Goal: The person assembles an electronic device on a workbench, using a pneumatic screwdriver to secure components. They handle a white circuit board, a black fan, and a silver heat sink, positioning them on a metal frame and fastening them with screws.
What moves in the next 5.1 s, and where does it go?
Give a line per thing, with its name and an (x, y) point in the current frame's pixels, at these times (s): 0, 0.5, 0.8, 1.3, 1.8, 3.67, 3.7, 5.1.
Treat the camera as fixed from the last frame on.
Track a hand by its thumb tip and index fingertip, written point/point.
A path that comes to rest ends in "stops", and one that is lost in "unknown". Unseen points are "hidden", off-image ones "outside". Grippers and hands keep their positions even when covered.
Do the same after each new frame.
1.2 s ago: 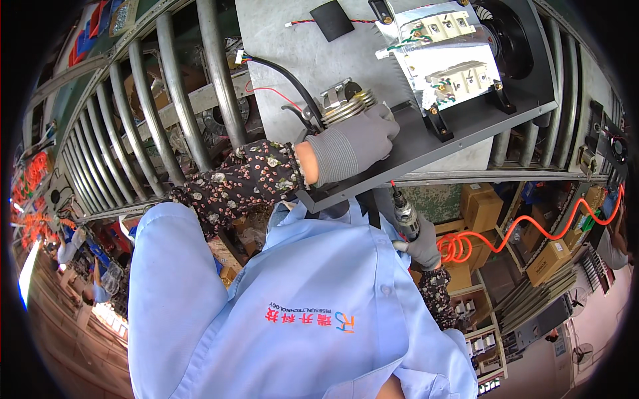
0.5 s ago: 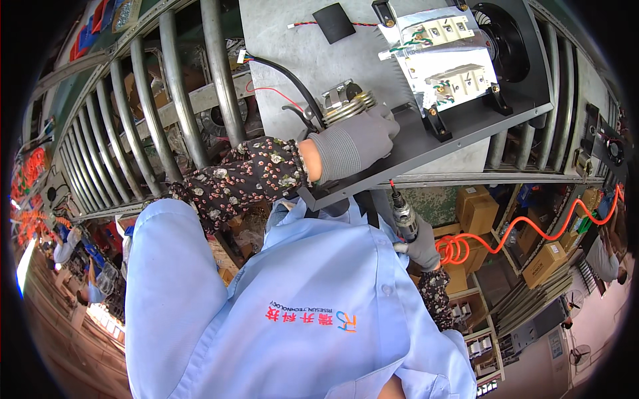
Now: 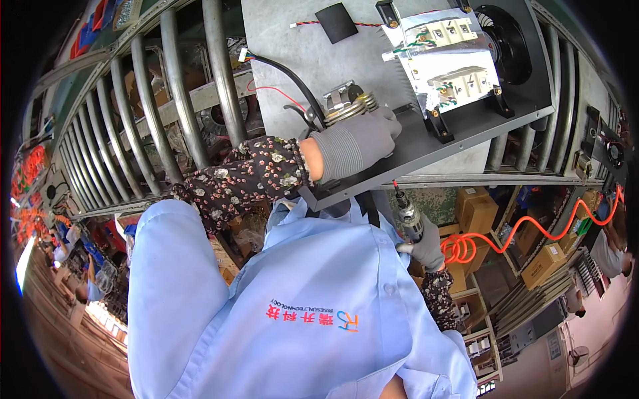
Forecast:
pneumatic screwdriver: (407, 213) (449, 174) hidden hidden hidden hidden hidden hidden
black square pad: (336, 23) (336, 23) (336, 23) (336, 23) (343, 38) hidden hidden hidden
left hand: (375, 156)/(381, 150) (362, 116)/(366, 85) (358, 138)/(359, 101) (363, 143)/(353, 94) (371, 153)/(364, 98) (372, 157)/(359, 102) (372, 157)/(360, 102) (364, 132)/(358, 117)
right hand: (394, 249)/(408, 218) (449, 182)/(457, 162) (454, 175)/(460, 153) outside (344, 38)/(333, 34) (380, 114)/(371, 121) (383, 113)/(374, 120) (409, 102)/(402, 110)

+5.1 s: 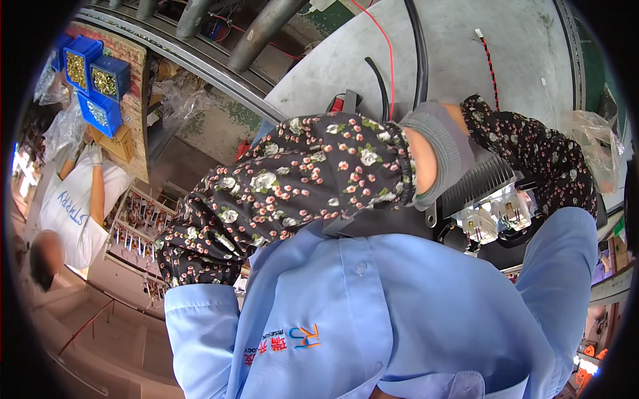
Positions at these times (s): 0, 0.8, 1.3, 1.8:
left hand: (421, 194)/(426, 168) (425, 201)/(433, 167) (414, 182)/(427, 138) (408, 151)/(436, 107)
right hand: (430, 131)/(418, 125) (419, 127)/(407, 122) (443, 124)/(430, 115) (473, 293)/(476, 280)

